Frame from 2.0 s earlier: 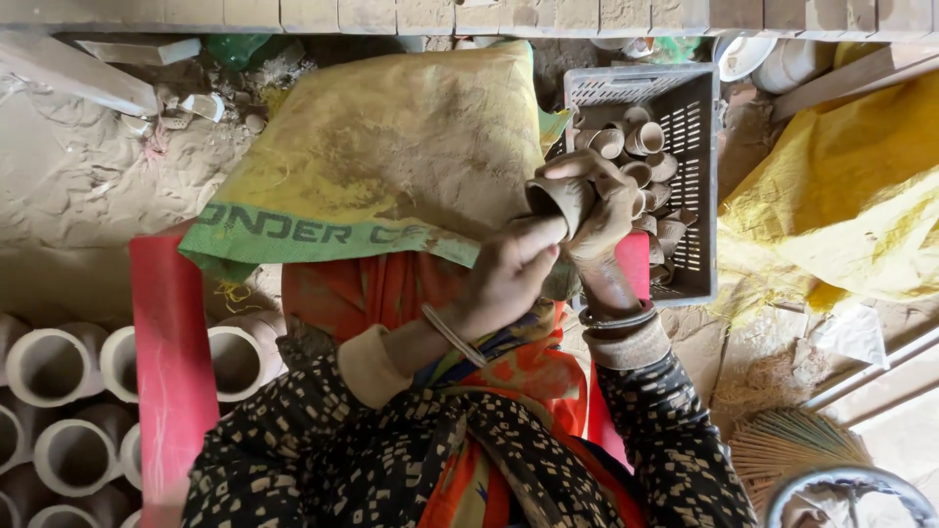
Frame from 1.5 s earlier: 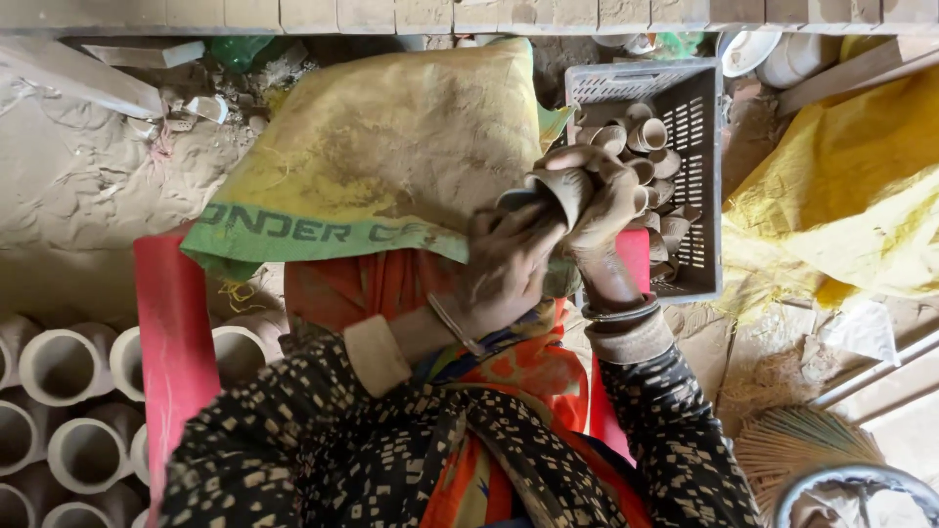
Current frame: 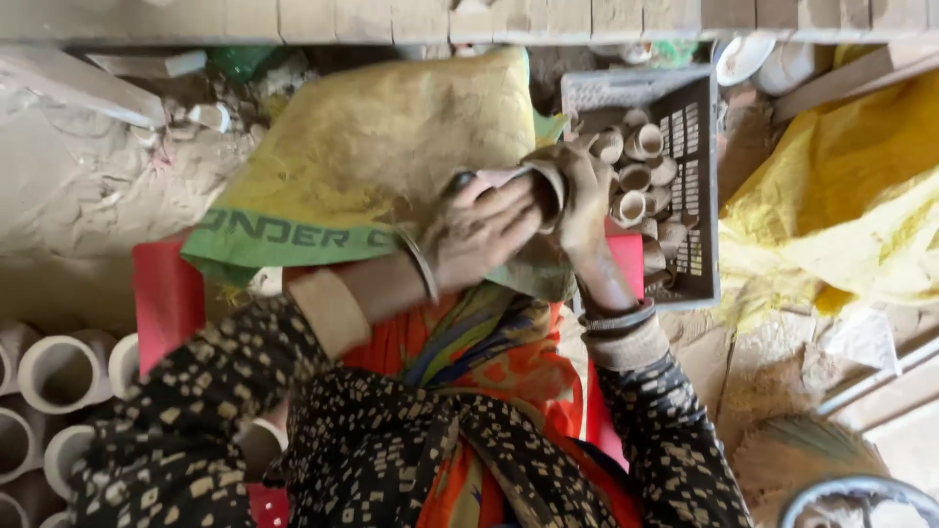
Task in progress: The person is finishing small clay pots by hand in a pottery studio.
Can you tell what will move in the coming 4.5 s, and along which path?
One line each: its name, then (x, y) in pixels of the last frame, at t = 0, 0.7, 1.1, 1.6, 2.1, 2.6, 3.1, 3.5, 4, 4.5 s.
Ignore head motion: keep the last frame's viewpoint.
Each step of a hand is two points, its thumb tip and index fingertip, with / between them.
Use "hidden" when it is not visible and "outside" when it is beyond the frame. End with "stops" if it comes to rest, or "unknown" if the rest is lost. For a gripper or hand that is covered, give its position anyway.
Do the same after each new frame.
small ribbed clay cup: (543, 195) (542, 198) (552, 183) (552, 177) (551, 189) (580, 175) (560, 149) (492, 193) (574, 193) (552, 194)
rounded piece of sandpaper: (496, 182) (513, 195) (511, 178) (532, 189) (492, 162) (454, 198) (403, 183) (458, 205) (416, 190) (421, 194)
left hand: (533, 229)/(550, 210) (527, 224)/(537, 201) (545, 224)/(566, 196) (554, 213)/(565, 179) (514, 220)/(538, 191) (434, 197)/(447, 169) (417, 176)/(415, 175) (443, 180)/(447, 155) (384, 173)/(409, 147) (389, 188)/(402, 165)
right hand: (554, 165)/(537, 153) (535, 172)/(532, 156) (566, 145)/(559, 135) (571, 150)/(559, 131) (554, 161)/(550, 148) (628, 144)/(584, 134) (532, 190)/(530, 175) (519, 203)/(517, 187) (611, 148)/(543, 160) (597, 167)/(534, 156)

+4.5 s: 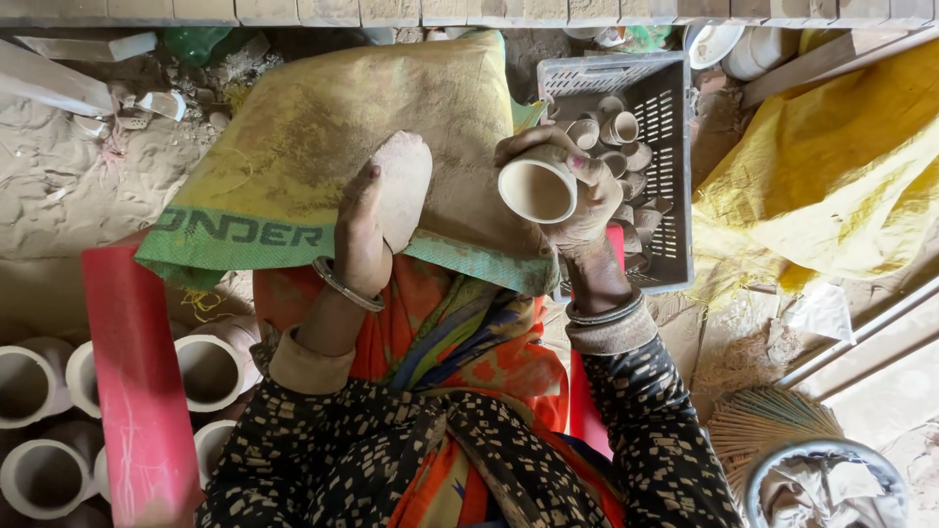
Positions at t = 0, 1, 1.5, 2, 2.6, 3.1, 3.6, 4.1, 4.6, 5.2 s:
small ribbed clay cup: (538, 188) (579, 179) (489, 195) (472, 199) (443, 236) (488, 217) (534, 211) (594, 203) (570, 188) (574, 199)
rounded piece of sandpaper: (401, 188) (410, 201) (428, 159) (401, 238) (425, 237) (467, 228) (484, 171) (461, 194) (457, 219) (484, 193)
left hand: (368, 182)/(381, 158) (375, 187)/(390, 167) (454, 232)/(491, 193) (432, 258)/(433, 233) (458, 276)/(469, 247) (479, 247)/(477, 238) (498, 229)/(522, 215) (451, 206)/(469, 170) (445, 227)/(458, 183) (503, 263)/(505, 190)
right hand: (585, 160)/(520, 149) (607, 122)/(543, 154) (518, 185)/(511, 163) (477, 188)/(475, 173) (460, 203)/(446, 210) (497, 197)/(483, 184) (560, 173)/(522, 180) (628, 163)/(569, 164) (618, 166)/(569, 147) (613, 164)/(553, 171)

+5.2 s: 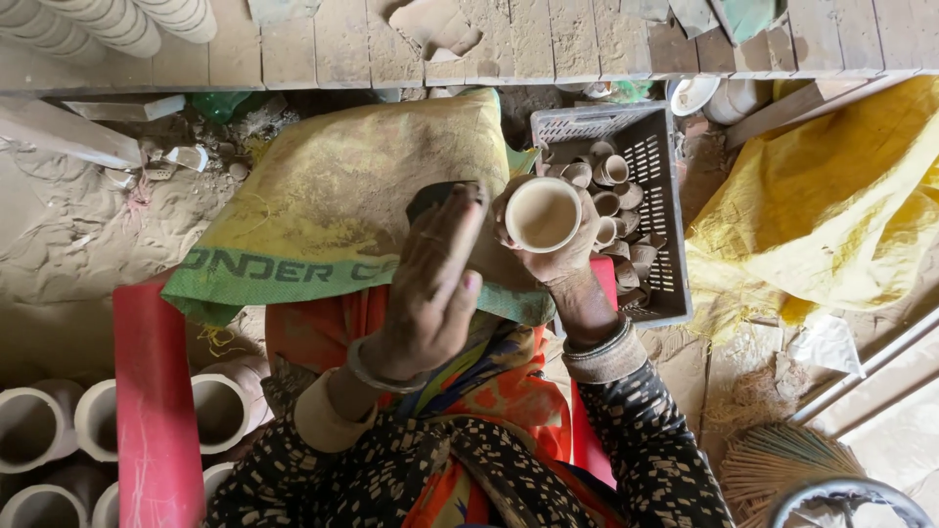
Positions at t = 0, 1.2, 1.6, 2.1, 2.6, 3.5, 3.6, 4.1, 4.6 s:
small ribbed clay cup: (543, 214) (545, 223) (455, 231) (512, 186) (493, 209) (539, 214) (544, 215) (547, 214) (543, 222)
rounded piece of sandpaper: (442, 202) (435, 191) (436, 203) (395, 184) (410, 206) (421, 210) (425, 211) (442, 200) (457, 187)
left hand: (463, 265)/(460, 199) (429, 196)/(440, 146) (405, 194)/(418, 154) (401, 172)/(410, 141) (375, 187)/(401, 154) (391, 204)/(419, 167) (396, 210)/(424, 169) (470, 261)/(472, 194) (552, 245)/(551, 175)
right hand: (576, 181)/(521, 189) (512, 237)/(548, 192) (468, 222)/(471, 190) (493, 225)/(497, 178) (520, 206)/(508, 173) (578, 184)/(525, 171) (582, 178)/(531, 174) (580, 175)/(525, 185) (544, 221)/(536, 199)

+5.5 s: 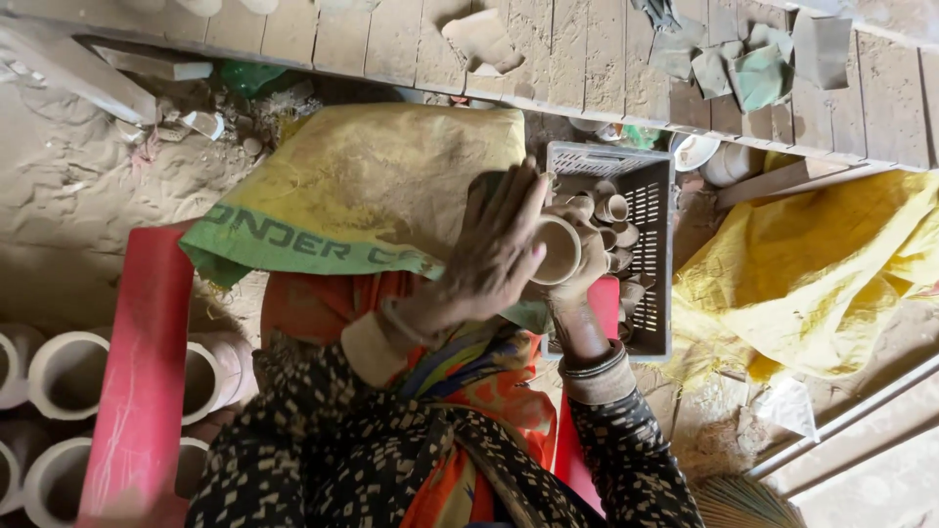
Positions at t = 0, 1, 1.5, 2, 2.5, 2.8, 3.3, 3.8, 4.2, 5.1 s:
small ribbed clay cup: (553, 249) (562, 245) (565, 244) (567, 243) (569, 243) (578, 225) (566, 226) (541, 238) (544, 218) (516, 183)
rounded piece of sandpaper: (493, 191) (519, 175) (495, 190) (534, 232) (472, 180) (480, 188) (490, 198) (508, 222) (443, 182) (461, 207)
left hand: (540, 229)/(540, 165) (578, 249)/(597, 194) (557, 247)/(571, 192) (572, 288)/(592, 235) (467, 195)/(481, 148) (470, 210)/(484, 160) (474, 218)/(492, 169) (497, 241)/(508, 184) (391, 168)/(442, 128) (439, 190)/(465, 152)
right hand: (551, 231)/(562, 214) (551, 231)/(541, 227) (546, 228)/(549, 233) (533, 236)/(549, 208) (602, 227)/(537, 227) (590, 212)/(551, 209) (586, 204)/(547, 199) (579, 221)/(553, 206) (575, 202)/(534, 193) (557, 194)/(507, 189)

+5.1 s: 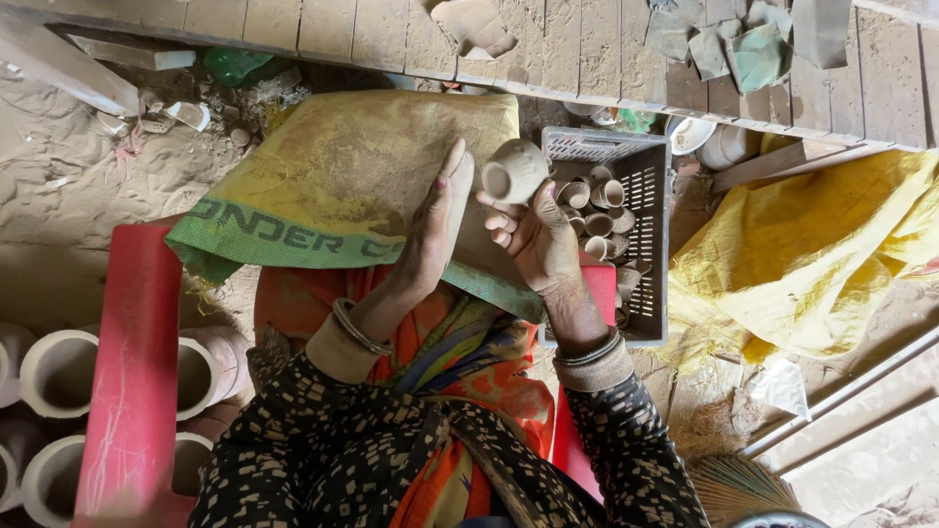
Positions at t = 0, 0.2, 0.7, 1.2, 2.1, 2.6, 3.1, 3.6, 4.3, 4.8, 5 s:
small ribbed clay cup: (515, 172) (510, 168) (505, 182) (535, 200) (456, 232) (458, 229) (465, 241) (471, 251) (533, 188) (430, 63) outside
rounded piece of sandpaper: (458, 198) (450, 195) (451, 197) (453, 195) (444, 171) (474, 197) (454, 192) (481, 208) (303, 150) (347, 173) (339, 164)
left hand: (435, 181)/(461, 141) (426, 177)/(450, 139) (423, 171)/(454, 138) (422, 176)/(454, 141) (430, 173)/(437, 123) (434, 189)/(488, 193) (501, 234)/(502, 172) (468, 214)/(473, 166) (255, 114)/(295, 117) (302, 136)/(328, 144) (261, 138)/(307, 141)
right hand: (557, 182)/(505, 178) (543, 189)/(509, 173) (536, 195)/(509, 201) (563, 190)/(518, 193) (479, 243)/(481, 251) (487, 241)/(484, 239) (488, 239)/(482, 217) (491, 269)/(479, 252) (546, 213)/(548, 209) (469, 102)/(469, 88) (392, 34)/(384, 21)

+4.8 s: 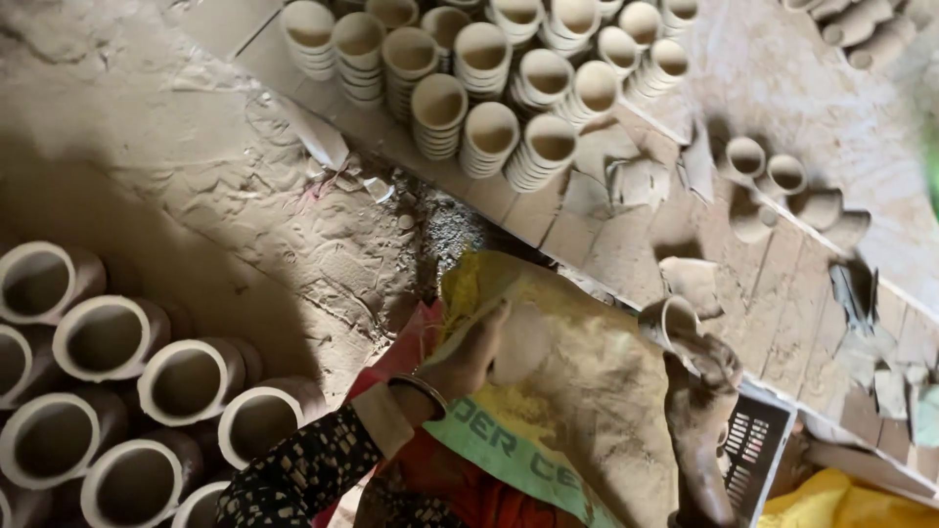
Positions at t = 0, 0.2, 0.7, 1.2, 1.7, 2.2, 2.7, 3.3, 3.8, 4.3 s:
small ribbed clay cup: (671, 323) (640, 238) (533, 19) (510, 29) (493, 22) hidden hidden hidden hidden hidden
rounded piece of sandpaper: (519, 342) (530, 352) (548, 418) (538, 412) (527, 406) (539, 383) (508, 363) (501, 358) (550, 326) (582, 356)
small ribbed clay cup: (753, 220) (753, 220) (753, 220) (753, 220) (753, 220) (753, 220) (753, 220) (816, 234) outside (922, 510)
left hand: (503, 296)/(509, 294) (478, 298)/(501, 295) (531, 375)/(549, 397) unknown
right hand: (676, 359)/(687, 354) (644, 269)/(647, 260) (548, 57)/(548, 47) (531, 52)/(524, 42) (708, 166)/(719, 153) (785, 333)/(803, 322) (760, 311)/(789, 304) (735, 249)/(771, 244) (879, 371)/(861, 325) (805, 450)/(763, 404)

